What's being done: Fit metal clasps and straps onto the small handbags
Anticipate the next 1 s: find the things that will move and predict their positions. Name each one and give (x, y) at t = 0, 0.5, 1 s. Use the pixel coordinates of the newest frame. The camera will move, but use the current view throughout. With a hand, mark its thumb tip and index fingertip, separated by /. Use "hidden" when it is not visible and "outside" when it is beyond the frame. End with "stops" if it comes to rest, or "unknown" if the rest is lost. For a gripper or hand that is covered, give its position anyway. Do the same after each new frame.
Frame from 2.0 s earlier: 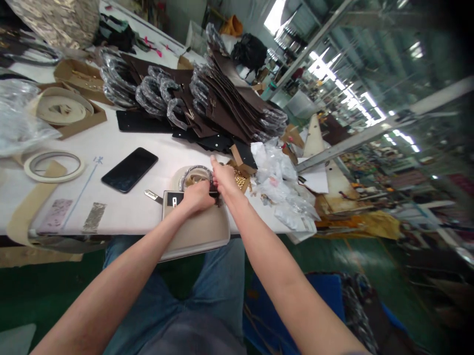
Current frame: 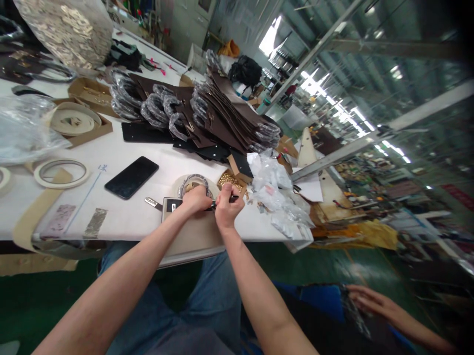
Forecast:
black screwdriver: (225, 201) (243, 209) (256, 215)

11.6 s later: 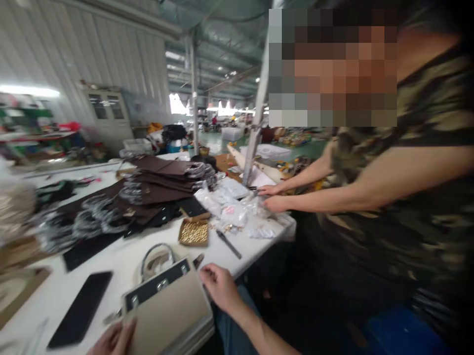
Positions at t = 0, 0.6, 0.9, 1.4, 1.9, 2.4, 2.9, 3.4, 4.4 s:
thin white tape ring: hidden outside outside outside outside outside outside (32, 310) (36, 316)
left hand: (139, 301)/(132, 321) (117, 329)/(115, 329) outside outside outside outside outside outside unknown
right hand: (200, 272)/(198, 276) (179, 276)/(190, 258) (180, 284)/(192, 265) (182, 285)/(193, 271) (182, 287)/(193, 268) (159, 332)/(166, 302) outside (18, 337)/(14, 337) outside

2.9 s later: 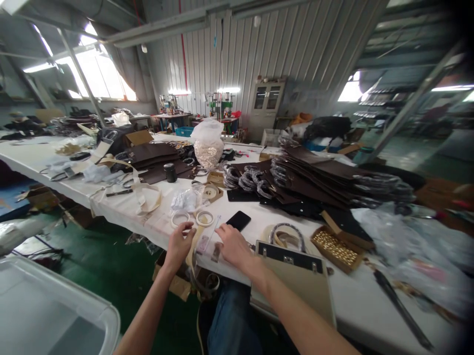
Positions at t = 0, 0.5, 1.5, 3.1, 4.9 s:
long beige tape strip: (191, 251) (191, 251) hidden (154, 302) (299, 290)
thin white tape ring: (204, 218) (219, 208) stops
left hand: (195, 227)/(194, 224) (204, 206)/(206, 201) unknown
right hand: (217, 241)/(213, 235) (219, 215)/(218, 214) (214, 302)/(211, 302) outside/(231, 351) (332, 291)/(316, 287)

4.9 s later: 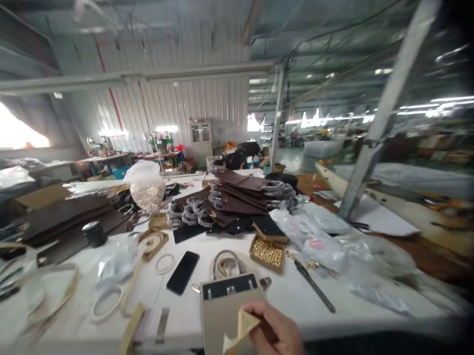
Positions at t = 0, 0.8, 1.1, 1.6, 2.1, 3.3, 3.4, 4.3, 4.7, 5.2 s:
long beige tape strip: (241, 330) (227, 319) (219, 333) (218, 349) (214, 344) outside outside outside outside (171, 322)
right hand: (249, 323)/(242, 324) (227, 349)/(218, 334) (240, 339)/(231, 308) (230, 330)/(228, 348) (234, 330)/(240, 341) (237, 290)/(236, 276) (236, 291)/(236, 277) (227, 291)/(227, 293) (228, 291)/(227, 295) (230, 286)/(229, 289)

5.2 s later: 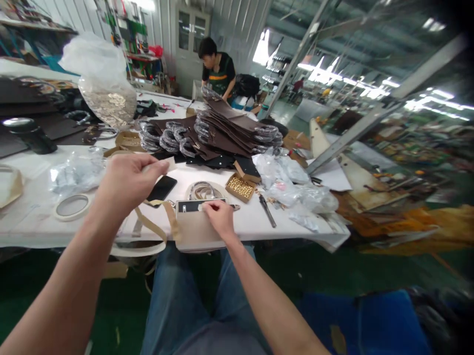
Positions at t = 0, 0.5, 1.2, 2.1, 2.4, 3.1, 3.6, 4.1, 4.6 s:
long beige tape strip: (152, 225) (108, 288) (126, 276) (124, 290) (126, 289) (129, 302) (143, 294) (134, 307) (166, 282)
left hand: (171, 170)/(165, 179) (173, 214)/(168, 228) (187, 219)/(186, 236) (186, 222)/(189, 242) (185, 221)/(189, 241) (182, 233)/(186, 249) (195, 252)/(193, 278) (199, 247)/(198, 258) (221, 231)/(223, 241)
right hand: (209, 205)/(207, 206) (200, 218)/(199, 205) (191, 211)/(189, 214) (188, 206)/(187, 210) (187, 205)/(185, 197) (186, 212)/(184, 206) (187, 213)/(181, 206) (200, 237)/(197, 237) (226, 225)/(229, 218)

